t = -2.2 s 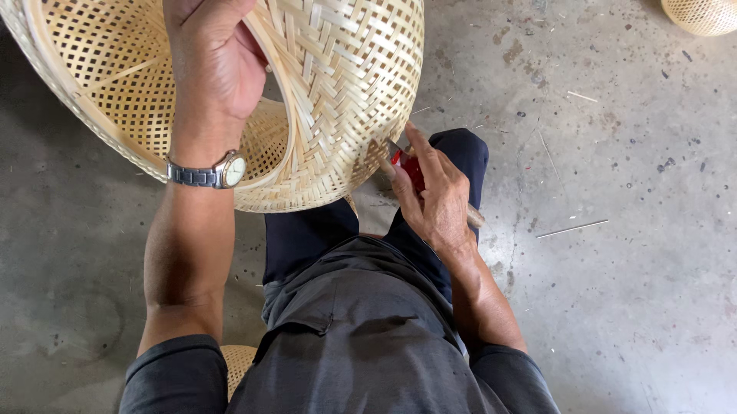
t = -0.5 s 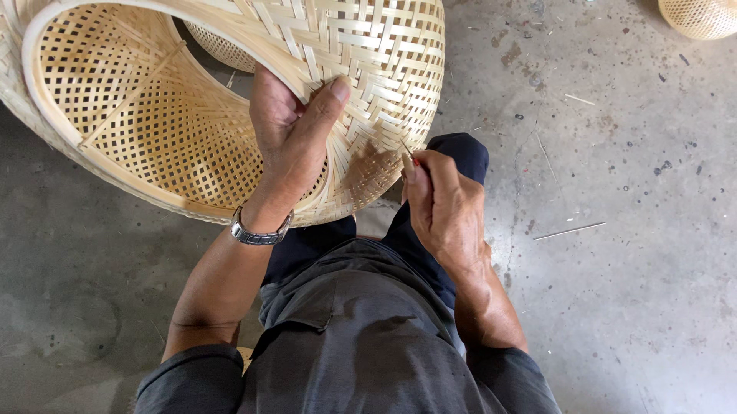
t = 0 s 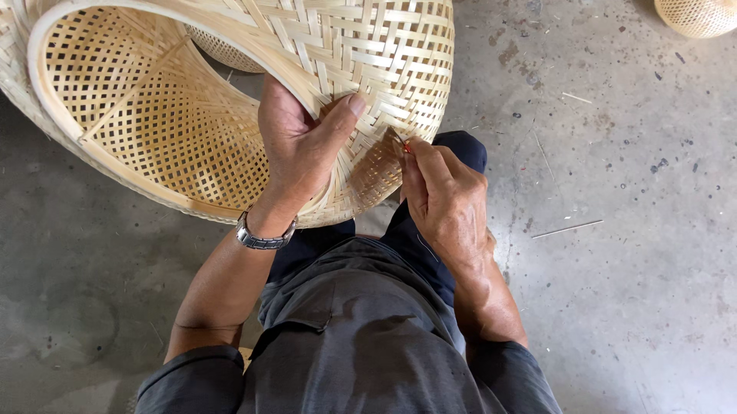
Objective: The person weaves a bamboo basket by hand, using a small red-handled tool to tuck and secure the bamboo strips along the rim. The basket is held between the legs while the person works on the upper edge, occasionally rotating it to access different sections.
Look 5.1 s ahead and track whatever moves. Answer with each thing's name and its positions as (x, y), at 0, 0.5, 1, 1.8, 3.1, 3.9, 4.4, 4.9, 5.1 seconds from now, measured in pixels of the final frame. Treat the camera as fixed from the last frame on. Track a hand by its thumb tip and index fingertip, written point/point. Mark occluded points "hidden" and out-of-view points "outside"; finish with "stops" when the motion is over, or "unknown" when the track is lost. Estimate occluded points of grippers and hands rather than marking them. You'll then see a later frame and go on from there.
red-handled knife tool: (409, 152) (411, 150) (430, 173) (425, 169) (430, 177) (404, 141) (409, 147) (414, 152) (446, 187)
left hand: (354, 99)/(326, 67) (366, 109)/(342, 76) (362, 109)/(333, 73) (355, 105)/(331, 68) (351, 93)/(327, 66) (355, 88)/(325, 58) (341, 88)/(313, 54) (346, 91)/(317, 57) (348, 90)/(318, 57)
right hand: (407, 155)/(411, 141) (412, 154)/(415, 143) (395, 152)/(405, 130) (382, 146)/(398, 131) (394, 151)/(406, 137) (392, 143)/(407, 95) (437, 124)/(449, 89) (391, 144)/(419, 89) (389, 146)/(393, 103)

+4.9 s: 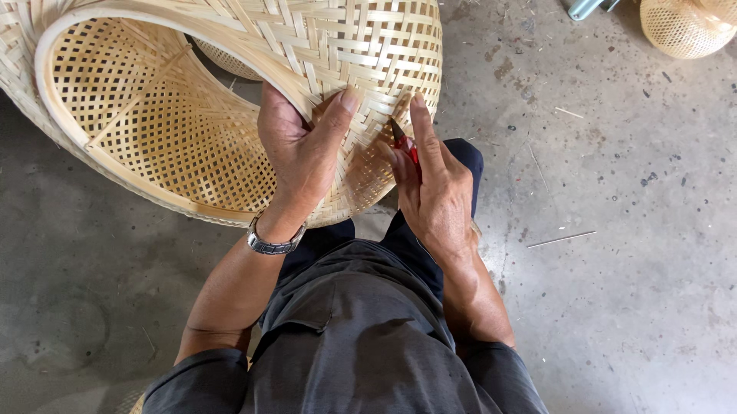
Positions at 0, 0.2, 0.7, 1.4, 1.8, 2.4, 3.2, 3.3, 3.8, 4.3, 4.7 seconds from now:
red-handled knife tool: (412, 158) (443, 191) (438, 184) (429, 172) (433, 177) (432, 173) (433, 171) (432, 172) (432, 169) (428, 170) (413, 169)
left hand: (346, 98)/(318, 65) (348, 97)/(319, 65) (344, 96)/(316, 63) (353, 110)/(328, 88) (355, 112)/(334, 89) (355, 111)/(337, 94) (353, 109)/(335, 91) (355, 109)/(337, 89) (355, 109)/(339, 91) (352, 107)/(333, 86) (347, 107)/(328, 83)
right hand: (390, 149)/(417, 96) (387, 152)/(392, 109) (389, 155)/(395, 123) (397, 149)/(405, 138) (397, 148)/(407, 136) (401, 144)/(408, 134) (399, 149)/(409, 133) (395, 149)/(405, 133) (399, 139)/(408, 126) (387, 148)/(400, 109) (383, 154)/(407, 109)

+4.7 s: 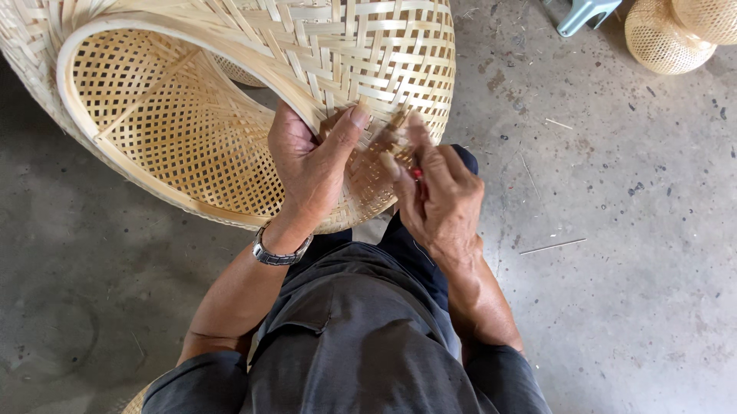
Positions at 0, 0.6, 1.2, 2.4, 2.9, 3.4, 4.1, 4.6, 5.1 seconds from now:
red-handled knife tool: (417, 175) (423, 179) hidden (442, 179) (441, 180) (440, 187) (431, 182) (422, 173) (408, 171)
left hand: (354, 114)/(336, 90) (353, 110)/(335, 87) (342, 95)/(328, 79) (364, 116)/(346, 96) (363, 120)/(349, 104) (359, 115)/(354, 110) (351, 108)/(349, 106) (358, 114)/(355, 108) (361, 120)/(353, 104)
right hand: (387, 160)/(412, 117) (375, 169)/(401, 118) (449, 164)/(454, 129) (406, 156)/(416, 140) (409, 153)/(418, 142) (407, 159)/(417, 147) (402, 169)/(425, 142) (406, 147)/(412, 134) (406, 152)/(409, 135)

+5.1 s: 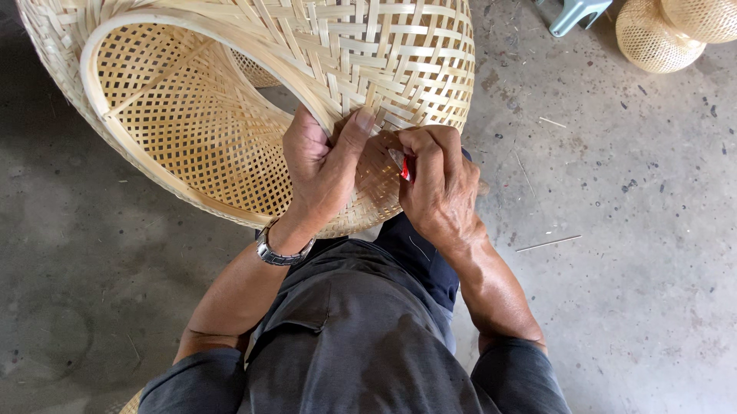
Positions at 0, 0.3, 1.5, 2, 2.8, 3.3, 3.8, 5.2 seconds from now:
large woven bamboo basket: (253, 99) (254, 99) (259, 101) (262, 100) (272, 103) stops
red-handled knife tool: (409, 170) (409, 171) (439, 168) (443, 186) (442, 191) (446, 190) (445, 196) (449, 187)
left hand: (362, 119)/(353, 104) (369, 118)/(360, 116) (362, 97)/(354, 76) (380, 127)/(367, 105) (382, 133)/(373, 114) (386, 133)/(376, 117) (389, 140)/(376, 120) (391, 144)/(376, 110)
right hand: (406, 152)/(410, 134) (408, 153)/(410, 136) (407, 154)/(415, 128) (413, 174)/(420, 149) (413, 174)/(422, 152) (454, 186)/(454, 153) (420, 188)/(428, 148) (424, 179)/(425, 151)

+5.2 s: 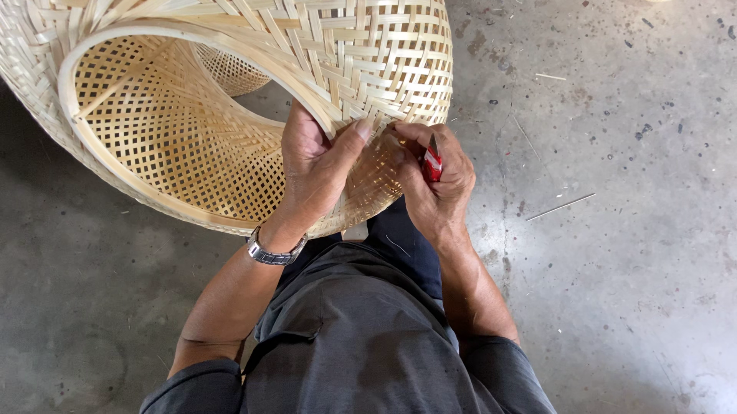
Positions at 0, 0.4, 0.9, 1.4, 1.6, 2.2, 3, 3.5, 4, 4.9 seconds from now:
red-handled knife tool: (433, 166) (438, 172) (424, 179) (402, 207) (401, 204) (410, 184) (398, 158) (399, 155) (425, 172) (420, 160)
left hand: (365, 127)/(346, 94) (373, 129)/(334, 85) (367, 129)/(333, 90) (369, 128)/(337, 95) (371, 128)/(340, 95) (369, 124)/(337, 87) (370, 122)/(339, 92) (369, 125)/(338, 89) (370, 123)/(340, 88) (368, 123)/(334, 86)
right hand: (407, 160)/(403, 131) (419, 163)/(424, 141) (419, 182)/(420, 153) (412, 160)/(388, 166) (410, 152)/(385, 161) (394, 175)/(403, 151) (382, 167)/(406, 133) (382, 164)/(405, 131) (400, 162)/(403, 122) (401, 160)/(389, 121)

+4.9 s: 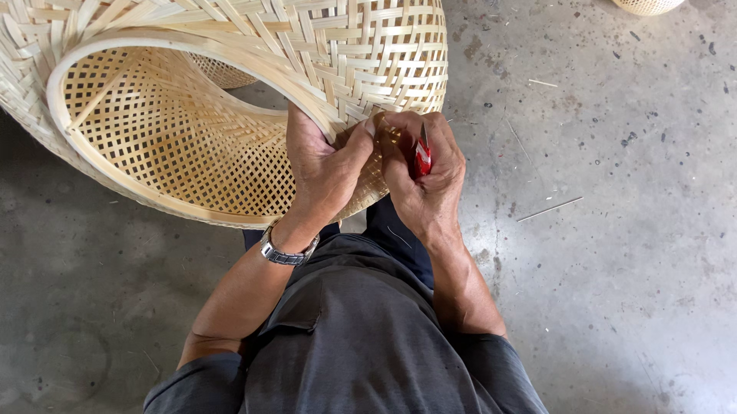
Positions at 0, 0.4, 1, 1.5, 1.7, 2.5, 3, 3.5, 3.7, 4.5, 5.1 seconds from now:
large woven bamboo basket: (229, 100) (229, 99) (230, 98) (230, 96) (230, 95) (224, 96) (219, 95) (222, 93) (220, 91) (218, 93) (214, 89)
red-handled knife tool: (421, 160) (418, 159) (423, 168) (389, 183) (390, 186) (412, 153) (398, 137) (410, 154) (415, 162) (436, 191) (421, 198)
left hand: (370, 122)/(337, 85) (369, 122)/(337, 80) (360, 121)/(334, 81) (353, 120)/(328, 81) (354, 118)/(329, 84) (360, 119)/(335, 88) (359, 116)/(334, 86) (361, 118)/(339, 90) (356, 116)/(336, 91) (360, 113)/(335, 80) (354, 116)/(334, 87)
right hand: (403, 160)/(392, 121) (398, 152)/(389, 122) (402, 164)/(391, 130) (382, 167)/(383, 122) (382, 167)/(379, 129) (389, 148)/(427, 96) (387, 144)/(407, 102) (380, 152)/(397, 121) (380, 162)/(392, 138) (382, 142)/(401, 92) (352, 169)/(351, 139)

